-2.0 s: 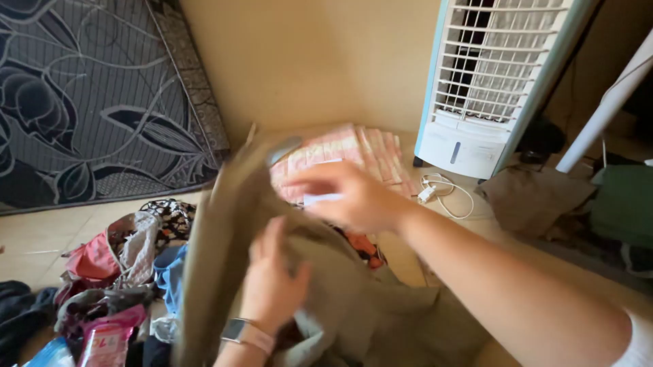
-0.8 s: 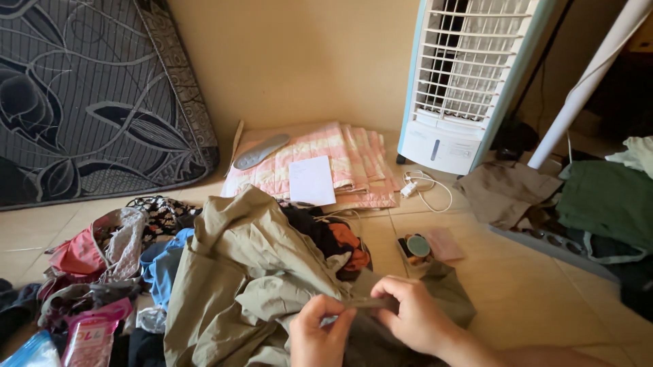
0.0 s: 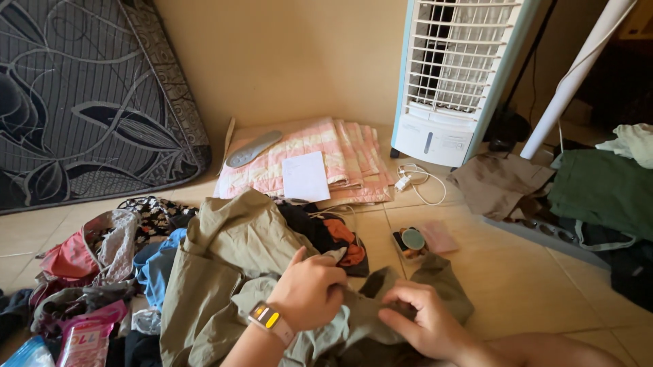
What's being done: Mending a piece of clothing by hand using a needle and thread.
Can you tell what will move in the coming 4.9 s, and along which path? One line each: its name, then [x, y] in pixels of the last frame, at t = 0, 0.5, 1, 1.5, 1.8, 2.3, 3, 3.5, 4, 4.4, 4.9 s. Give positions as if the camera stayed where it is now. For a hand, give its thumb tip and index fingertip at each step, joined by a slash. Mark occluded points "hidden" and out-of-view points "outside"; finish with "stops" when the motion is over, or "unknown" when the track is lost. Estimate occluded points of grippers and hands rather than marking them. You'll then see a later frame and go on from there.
olive green garment: [281, 285] [281, 289] [296, 296] [298, 270] [300, 263] [302, 264] [303, 268] stops
left hand: [334, 293]/[338, 291] [348, 303]/[350, 294] [366, 260]/[369, 256] [376, 261]/[378, 256] [379, 265]/[376, 262] [375, 280]/[375, 271] [384, 274]/[388, 268] [387, 281]/[387, 279] [378, 271]/[379, 279] [373, 265]/[375, 279] [373, 261]/[372, 275]
right hand: [382, 315]/[387, 310] [388, 297]/[390, 295] [397, 267]/[398, 258] [401, 276]/[400, 270] [407, 275]/[406, 269] [412, 285]/[415, 280] [402, 281]/[399, 279] [399, 285]/[399, 282] [417, 282]/[419, 288] [418, 276]/[423, 284] [431, 286]/[428, 279]

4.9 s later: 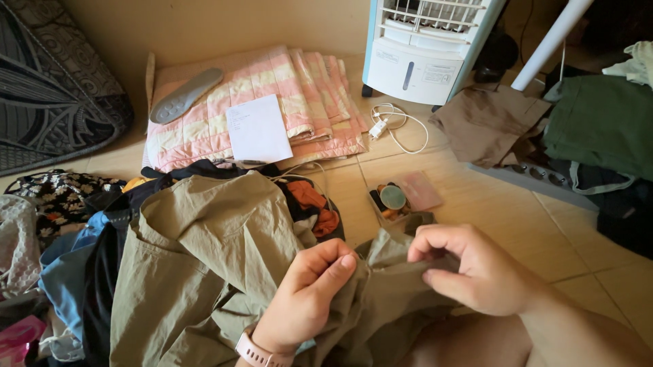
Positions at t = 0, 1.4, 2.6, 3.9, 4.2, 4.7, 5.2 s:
left hand: [352, 259]/[352, 277] [372, 287]/[340, 292] [340, 250]/[338, 250] [358, 257]/[360, 255] [364, 264]/[365, 261] [368, 267]/[368, 265] [370, 270]/[370, 268]
right hand: [427, 280]/[423, 273] [454, 242]/[462, 238] [465, 250]/[510, 244] [385, 255]/[390, 253] [387, 259]/[391, 256] [381, 266]/[380, 262] [383, 268]/[383, 266]

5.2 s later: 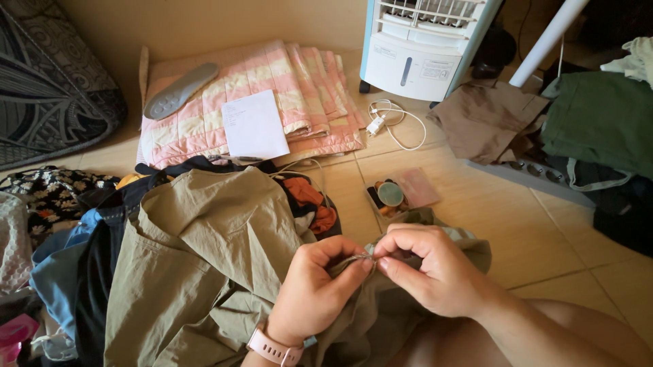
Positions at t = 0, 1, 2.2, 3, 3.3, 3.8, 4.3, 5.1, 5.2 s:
olive green garment: [255, 275] [258, 275] [246, 254] stops
round green case: [390, 194] [390, 194] [389, 196] [442, 194] [444, 192] [447, 188] stops
left hand: [368, 266]/[368, 264] [370, 277]/[366, 275] [343, 238]/[337, 239] [333, 238]/[329, 242] [333, 239]/[329, 242] [341, 250]/[335, 251] stops
right hand: [382, 263]/[381, 262] [387, 275]/[384, 273] [393, 217]/[389, 186] [441, 209]/[450, 192] [420, 184]/[424, 168] [408, 193]/[402, 192] [405, 200]/[402, 199] [397, 201]/[388, 179] [387, 197]/[386, 181]

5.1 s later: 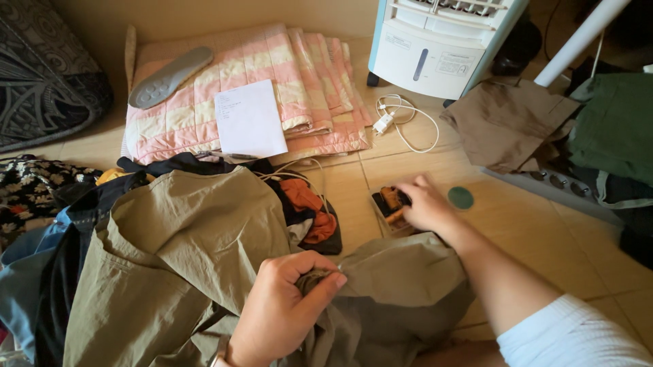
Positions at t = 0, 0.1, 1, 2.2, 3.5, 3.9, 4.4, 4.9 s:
olive green garment: [230, 273] [231, 272] [228, 274] [230, 270] [234, 273] [234, 272] [233, 273] [231, 304]
orange thread spool: [390, 198] [390, 198] [390, 198] [390, 198] [387, 202] [387, 204] [403, 178] [370, 256]
left hand: [341, 278]/[333, 274] [340, 278]/[333, 277] [339, 278]/[331, 275] [337, 278]/[333, 277] [340, 278]/[335, 279] [339, 279]/[334, 280] [338, 275]/[331, 275] [361, 288]/[348, 273]
right hand: [405, 209]/[396, 185] [395, 204]/[395, 187] [413, 196]/[415, 199] [394, 206]/[400, 197] [393, 217]/[400, 206] [391, 215]/[399, 212] [413, 178]/[403, 182] [392, 261]/[372, 242]

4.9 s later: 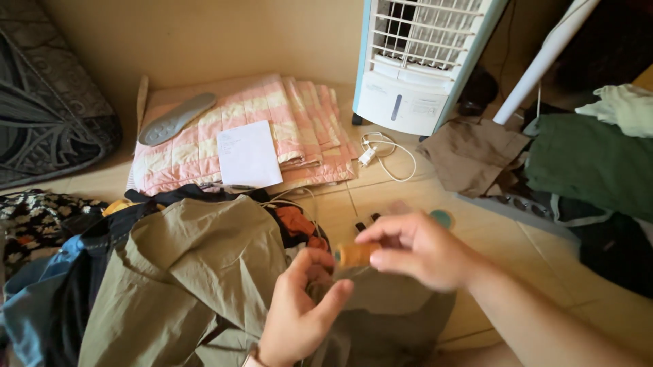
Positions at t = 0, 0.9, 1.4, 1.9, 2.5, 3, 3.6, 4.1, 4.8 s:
olive green garment: [240, 293] [262, 293] stops
orange thread spool: [355, 255] [362, 284] [365, 289] [360, 289] [350, 284] [348, 276] [311, 257] [283, 239] [349, 305]
sewing needle: hidden hidden hidden hidden hidden [449, 193] hidden hidden [376, 267]
left hand: [348, 282]/[337, 271] [370, 297]/[357, 281] [370, 301]/[358, 293] [365, 297]/[350, 296] [348, 285]/[343, 292] [347, 288]/[348, 280] [303, 264]/[312, 257] [270, 249]/[282, 245] [350, 267]/[358, 271]
right hand: [374, 259]/[357, 245] [388, 278]/[394, 278] [391, 284]/[397, 280] [387, 286]/[387, 284] [398, 278]/[398, 273] [450, 210]/[445, 217] [489, 183]/[493, 192] [553, 168]/[557, 180] [397, 243]/[394, 248]

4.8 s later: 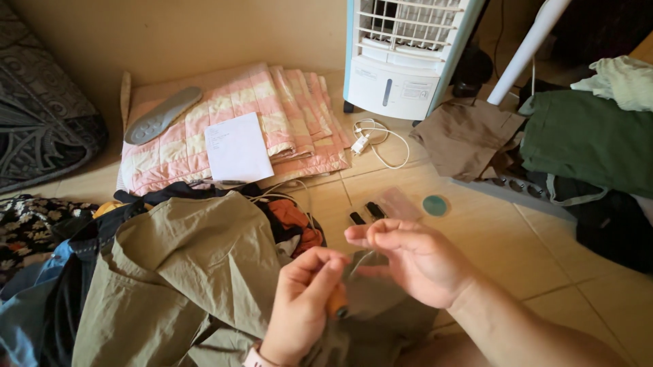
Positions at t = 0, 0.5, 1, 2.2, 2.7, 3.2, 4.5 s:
orange thread spool: [337, 301] [338, 292] [335, 293] [339, 294] [327, 289] [318, 288] [319, 293]
sewing needle: [360, 262] [349, 271] hidden [352, 269] hidden hidden hidden
left hand: [335, 262]/[344, 266] [337, 256]/[343, 257] [333, 256]/[339, 254] [339, 258]/[345, 259] [321, 254]/[328, 256] [313, 252]/[319, 255] [321, 261]/[325, 266]
right hand: [381, 236]/[378, 241] [361, 252]/[344, 251] [362, 258]/[359, 263] [362, 258]/[363, 259] [438, 182]/[433, 184] [446, 169]/[442, 170] [400, 209]/[399, 192]

